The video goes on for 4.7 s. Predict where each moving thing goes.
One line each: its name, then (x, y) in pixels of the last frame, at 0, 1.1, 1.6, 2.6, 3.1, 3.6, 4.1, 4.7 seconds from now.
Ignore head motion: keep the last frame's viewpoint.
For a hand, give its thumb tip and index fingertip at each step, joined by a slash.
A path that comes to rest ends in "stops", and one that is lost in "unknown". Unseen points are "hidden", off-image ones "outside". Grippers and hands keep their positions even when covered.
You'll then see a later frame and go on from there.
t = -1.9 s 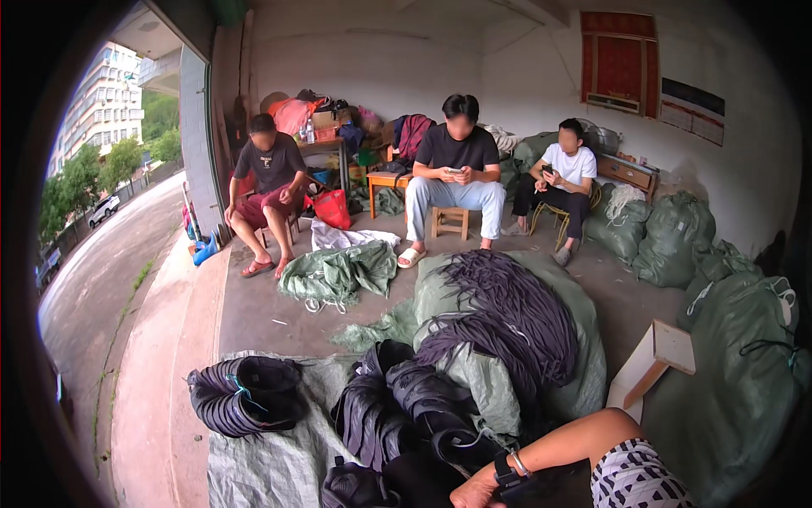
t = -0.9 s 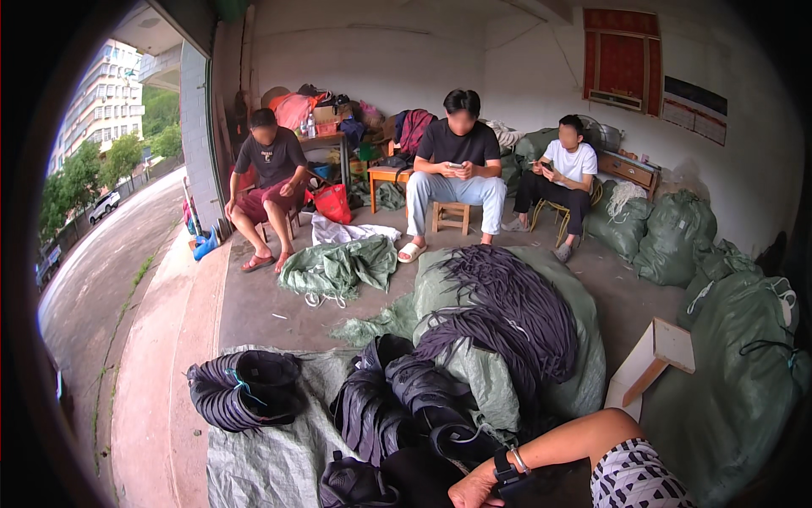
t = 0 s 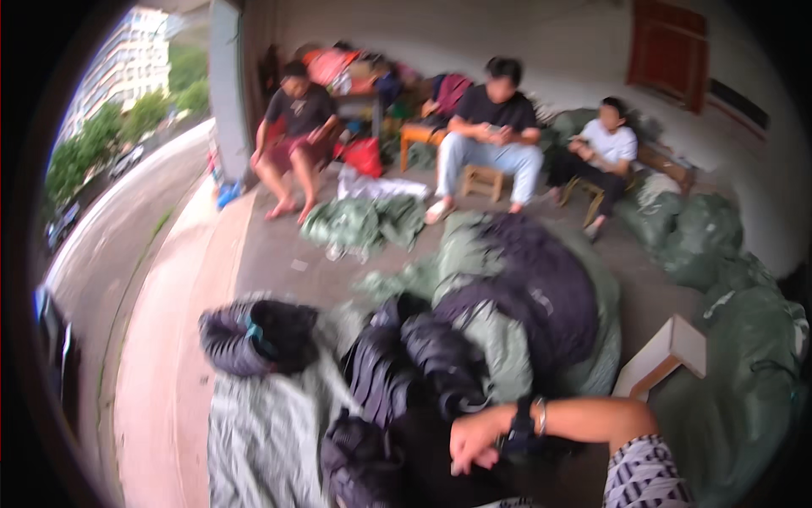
dark laced shoe upper: (362, 464) (355, 490) (414, 377) (381, 427) (381, 429) (381, 432) (380, 434) (376, 441)
left hand: outside outside outside outside outside outside outside outside/(317, 480)
right hand: (456, 472)/(475, 470) (333, 431)/(339, 425) (422, 373)/(409, 362) (373, 389)/(373, 385) (373, 393)/(373, 389) (372, 392)/(377, 391) (372, 394)/(369, 386) (365, 414)/(357, 394)

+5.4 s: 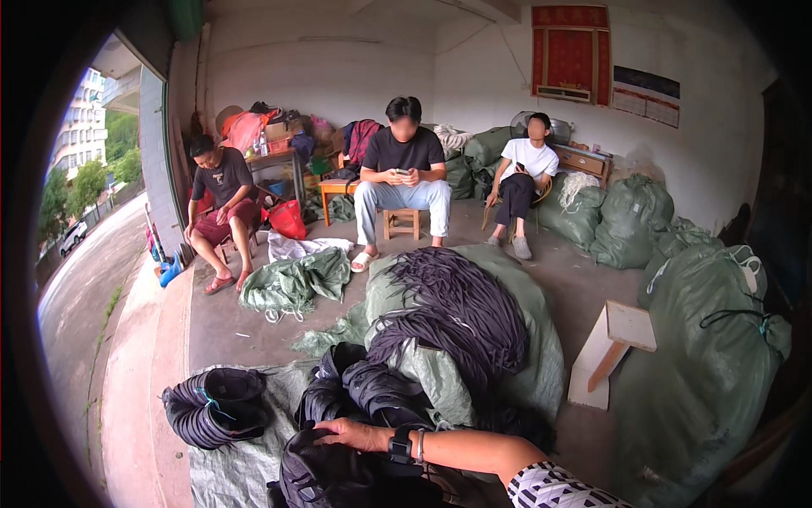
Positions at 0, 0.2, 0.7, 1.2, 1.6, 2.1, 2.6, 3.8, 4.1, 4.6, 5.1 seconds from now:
dark laced shoe upper: (324, 472) (326, 471) (332, 469) (360, 479) (359, 502) outside outside outside hidden hidden hidden
stack of dark unlaced shoe uppers: hidden hidden hidden outside outside outside outside (284, 448) (315, 504) outside outside
left hand: outside outside outside/(273, 507) outside outside outside outside outside outside outside (261, 486)/(266, 479)
right hand: (317, 442)/(308, 437) (321, 443)/(310, 434) (328, 441)/(316, 434) (338, 430)/(329, 422) (311, 463)/(286, 450) (306, 481)/(295, 480) outside/(245, 478) (285, 431)/(265, 393) (281, 442)/(301, 443) (282, 475)/(297, 467) (285, 473)/(295, 471)

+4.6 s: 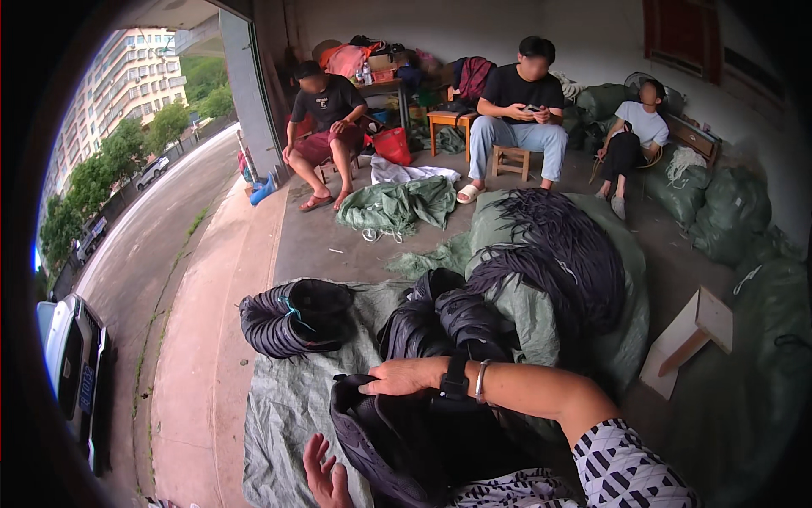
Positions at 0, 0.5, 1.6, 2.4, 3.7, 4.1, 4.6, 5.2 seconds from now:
stack of dark unlaced shoe uppers: (387, 442) (388, 441) (385, 447) (393, 451) (400, 442) (399, 439) (393, 424) (393, 424)
left hand: (334, 463)/(323, 445) (336, 400)/(342, 393) (333, 400)/(335, 385) (388, 449)/(346, 403) (408, 435)/(368, 397) (390, 425)/(361, 398) (411, 482)/(419, 464) outside
right hand: (362, 391)/(378, 384) (365, 390)/(375, 388) (376, 383)/(371, 377) (401, 416)/(403, 402) (411, 393)/(410, 392) (405, 310)/(396, 318) (363, 331)/(364, 342) (366, 451)/(372, 444)

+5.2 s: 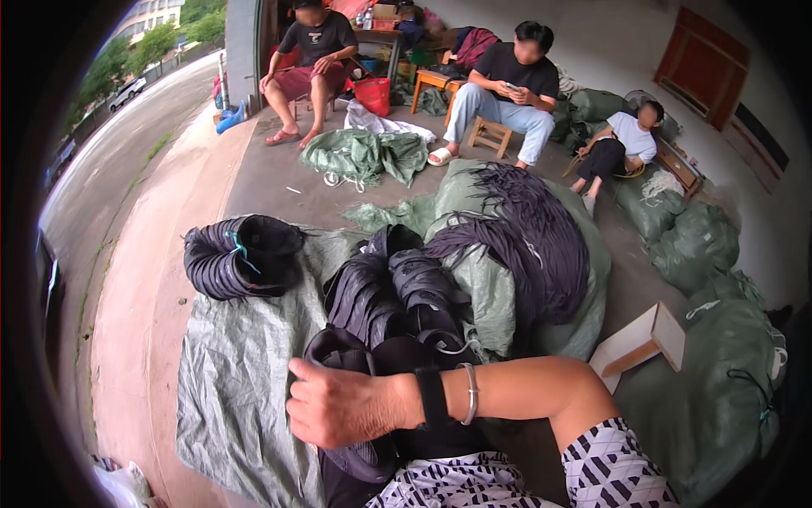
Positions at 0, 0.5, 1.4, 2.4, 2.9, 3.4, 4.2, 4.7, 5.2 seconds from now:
dark purple shoelace: hidden hidden hidden hidden hidden hidden hidden (554, 282) (502, 263)
left hand: outside (356, 459)/(363, 426) (421, 486)/(438, 456) (372, 415)/(401, 412) (381, 423)/(401, 414) (339, 423)/(351, 414) (320, 424)/(327, 422) stops
right hand: (314, 426)/(321, 418) outside outside (270, 375)/(270, 380) (271, 394)/(272, 393) (464, 335)/(460, 337) (514, 292)/(522, 286) (557, 281)/(555, 283) (500, 264)/(497, 266)

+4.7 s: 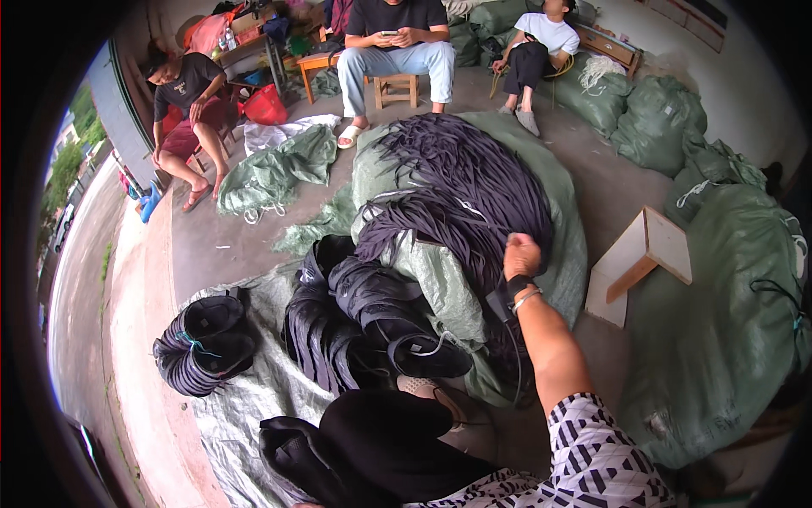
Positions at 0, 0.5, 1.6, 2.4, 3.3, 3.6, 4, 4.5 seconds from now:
stack of dark unlaced shoe uppers: (307, 460) (307, 460) (307, 460) (307, 460) (325, 474) stops
dark purple shoelace: (510, 236) (442, 235) (376, 463) hidden (322, 465) (329, 462) (338, 465) (337, 467)
left hand: outside/(319, 507) outside/(320, 507) outside outside (310, 497)/(274, 483) (322, 491)/(260, 460) (324, 498)/(264, 462) (331, 498)/(265, 467)
right hand: (512, 234)/(512, 236) (440, 238)/(439, 242) (439, 440)/(444, 435) (443, 362)/(431, 343) (297, 435)/(300, 431) (293, 445)/(295, 438) (305, 450)/(304, 441) (310, 450)/(309, 444)

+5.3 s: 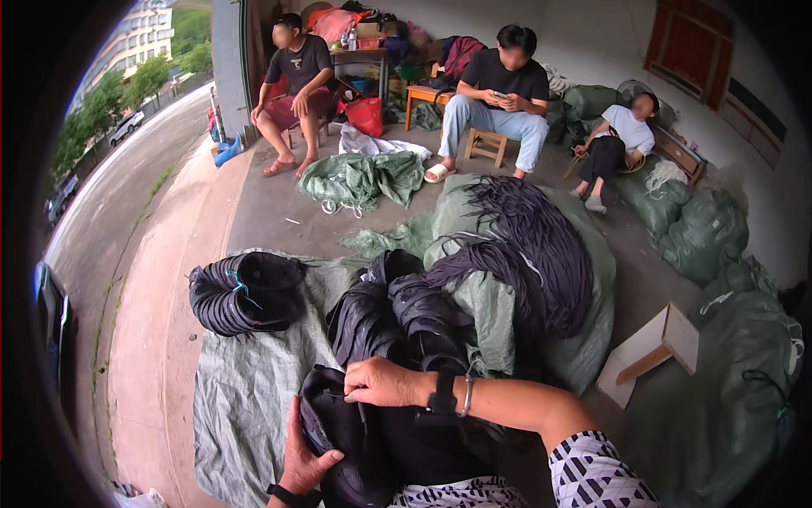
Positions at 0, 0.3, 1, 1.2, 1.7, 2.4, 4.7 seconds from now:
dark purple shoelace: (365, 413) (367, 410) (368, 449) (366, 449) (367, 450) (363, 455) hidden
left hand: (345, 459)/(296, 398) (347, 467)/(295, 415) (346, 458)/(291, 418) (346, 459)/(291, 418) (346, 459)/(292, 416) (343, 457)/(300, 424) (113, 471)/(115, 468)
right hand: (351, 402)/(353, 397) (373, 401)/(371, 401) (371, 448)/(369, 443) (370, 445)/(370, 441) (368, 448)/(370, 444) (365, 458)/(363, 448) (505, 318)/(496, 317)

